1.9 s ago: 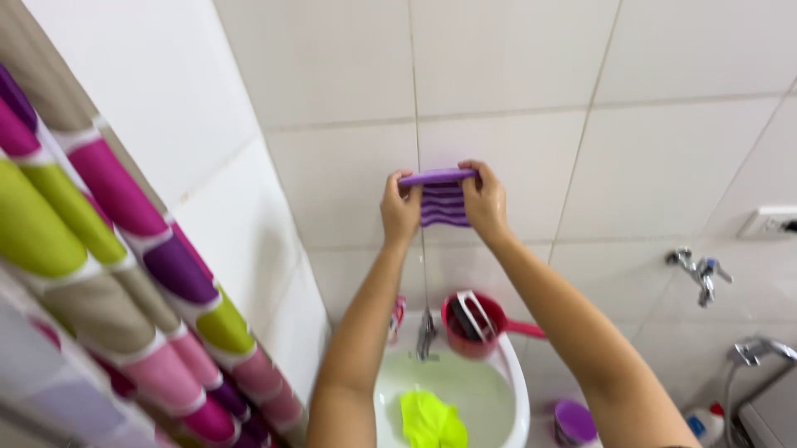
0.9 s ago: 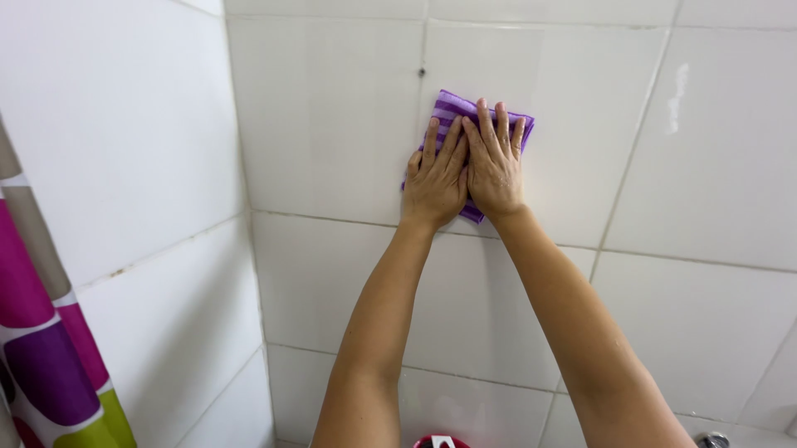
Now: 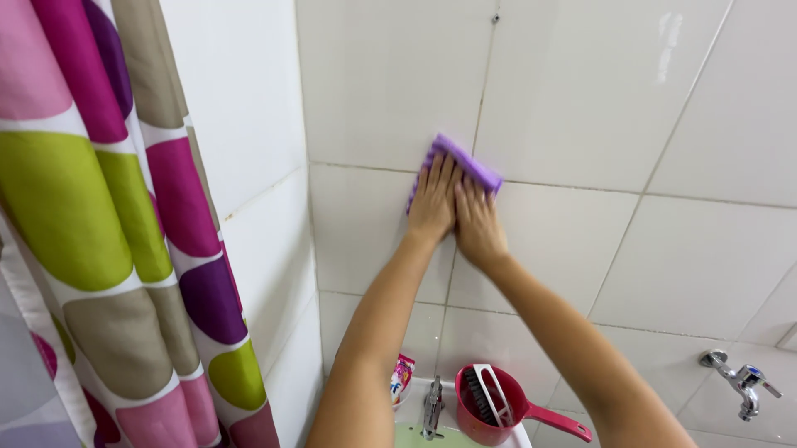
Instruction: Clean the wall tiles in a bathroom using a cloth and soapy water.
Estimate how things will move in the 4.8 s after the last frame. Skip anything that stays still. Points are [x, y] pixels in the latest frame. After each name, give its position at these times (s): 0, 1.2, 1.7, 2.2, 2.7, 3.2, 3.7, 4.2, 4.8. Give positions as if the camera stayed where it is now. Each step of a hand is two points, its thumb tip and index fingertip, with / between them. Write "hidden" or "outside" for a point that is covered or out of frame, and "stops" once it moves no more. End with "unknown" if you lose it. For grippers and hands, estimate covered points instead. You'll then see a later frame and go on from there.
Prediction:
purple striped cloth: [452, 178] [361, 103] [391, 144] [275, 116] [301, 288] [362, 209] [372, 244] [463, 261] [543, 178]
left hand: [456, 189]/[457, 159] [380, 126]/[350, 91] [400, 162]/[386, 124] [288, 122]/[258, 89] [322, 292]/[291, 277] [371, 219]/[358, 191] [378, 253]/[368, 227] [469, 278]/[468, 251] [546, 198]/[541, 159]
right hand: [458, 220]/[460, 184] [381, 137]/[365, 95] [409, 176]/[402, 139] [295, 137]/[277, 97] [322, 308]/[307, 285] [378, 235]/[372, 204] [384, 279]/[374, 253] [485, 289]/[474, 263] [547, 184]/[565, 154]

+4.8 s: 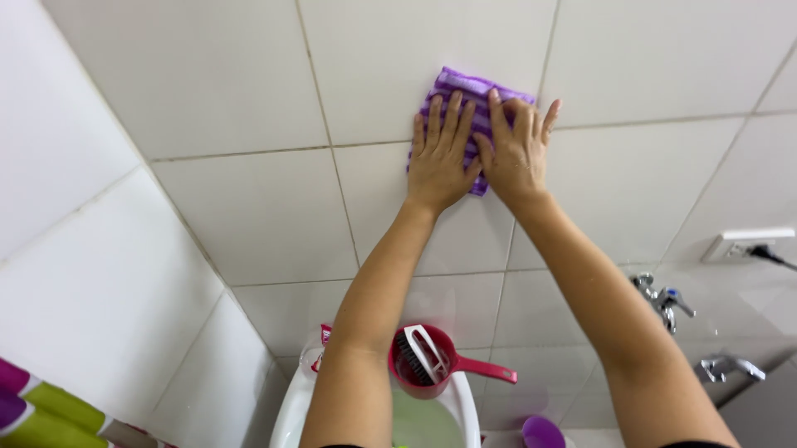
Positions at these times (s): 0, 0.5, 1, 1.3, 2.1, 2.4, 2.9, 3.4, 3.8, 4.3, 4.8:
purple striped cloth: [471, 128] [494, 133] [542, 100] [485, 208] [607, 131] [557, 204] [688, 48] [642, 186] [591, 96] outside outside
left hand: [478, 151]/[465, 103] [493, 160]/[489, 105] [532, 113]/[543, 69] [477, 223]/[484, 190] [584, 141]/[602, 105] [536, 208]/[559, 187] [656, 72]/[674, 27] [621, 200]/[642, 172] [567, 137]/[569, 83] outside [561, 8]/outside
right hand: [475, 136]/[491, 93] [485, 152]/[489, 113] [536, 116]/[552, 71] [479, 222]/[492, 192] [587, 144]/[613, 106] [533, 218]/[560, 191] [665, 74]/[677, 27] [626, 204]/[652, 171] [582, 121]/[587, 79] outside [566, 7]/outside

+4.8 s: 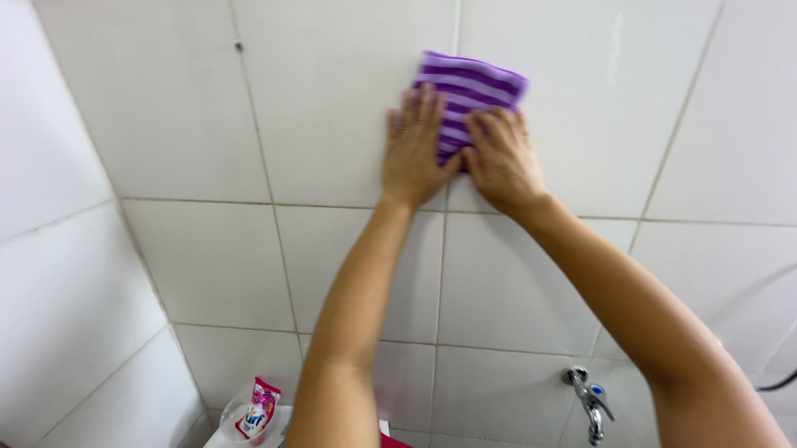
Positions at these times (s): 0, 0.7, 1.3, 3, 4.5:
purple striped cloth: [464, 108] [447, 27] [708, 132] [786, 156] [550, 301]
left hand: [466, 152]/[437, 93] [463, 78]/outside [704, 177]/[706, 96] [792, 181]/outside [540, 317]/[562, 291]
right hand: [466, 152]/[468, 118] [457, 73]/[457, 30] [705, 165]/[728, 121] outside [580, 310]/[587, 292]

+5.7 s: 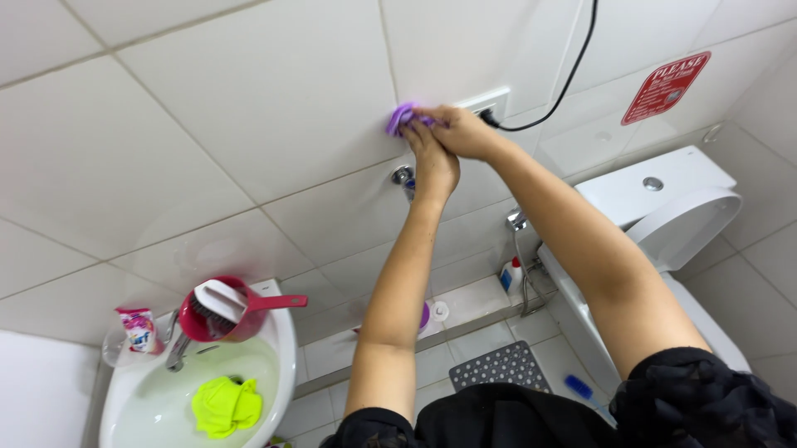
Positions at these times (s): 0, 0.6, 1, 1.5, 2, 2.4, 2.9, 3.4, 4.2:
purple striped cloth: [413, 122] [510, 140] [571, 12] [581, 76] outside outside outside outside outside
left hand: [441, 139]/[410, 113] [533, 155]/[507, 128] [600, 19]/outside [583, 96]/[593, 61] outside outside outside unknown
right hand: [429, 127]/[411, 106] [524, 156]/[515, 133] [605, 35]/outside [599, 100]/[605, 74] outside outside outside outside outside

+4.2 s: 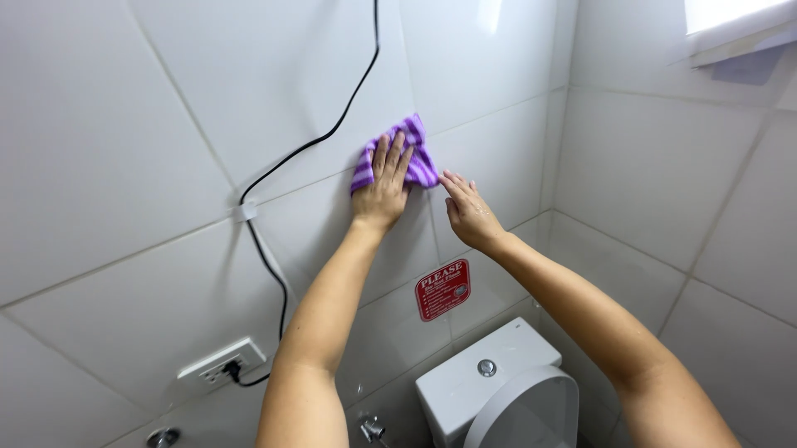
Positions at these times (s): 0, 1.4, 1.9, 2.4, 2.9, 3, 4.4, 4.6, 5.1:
purple striped cloth: [395, 159] hidden [502, 175] [416, 240] [325, 235] [342, 285] [524, 157] [500, 243] [496, 205]
right hand: [448, 199]/[438, 174] [516, 137]/[528, 113] [520, 211]/[519, 195] [439, 270]/[435, 234] [355, 264]/[338, 229] [370, 310]/[353, 277] [528, 186]/[534, 158] [506, 262]/[505, 245] [506, 235]/[507, 211]

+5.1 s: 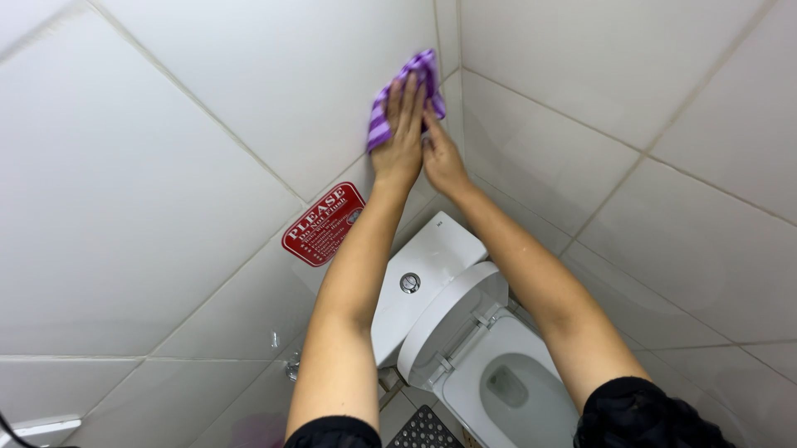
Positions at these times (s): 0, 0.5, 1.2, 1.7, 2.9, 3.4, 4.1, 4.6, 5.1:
purple striped cloth: [406, 102] [435, 186] [376, 248] [245, 287] [346, 297] [385, 276] [462, 218] [407, 251] [394, 293]
left hand: [413, 128]/[419, 83] [439, 200]/[448, 169] [381, 267]/[384, 239] [267, 292]/[243, 279] [351, 310]/[342, 281] [398, 291]/[386, 264] [470, 234]/[476, 214] [427, 271]/[415, 244] [412, 306]/[394, 289]
right hand: [427, 141]/[423, 106] [444, 196]/[446, 175] [388, 271]/[380, 239] [261, 337]/[233, 304] [363, 287]/[356, 263] [435, 281]/[436, 258] [466, 259]/[469, 239] [433, 273]/[429, 260] [417, 306]/[409, 295]

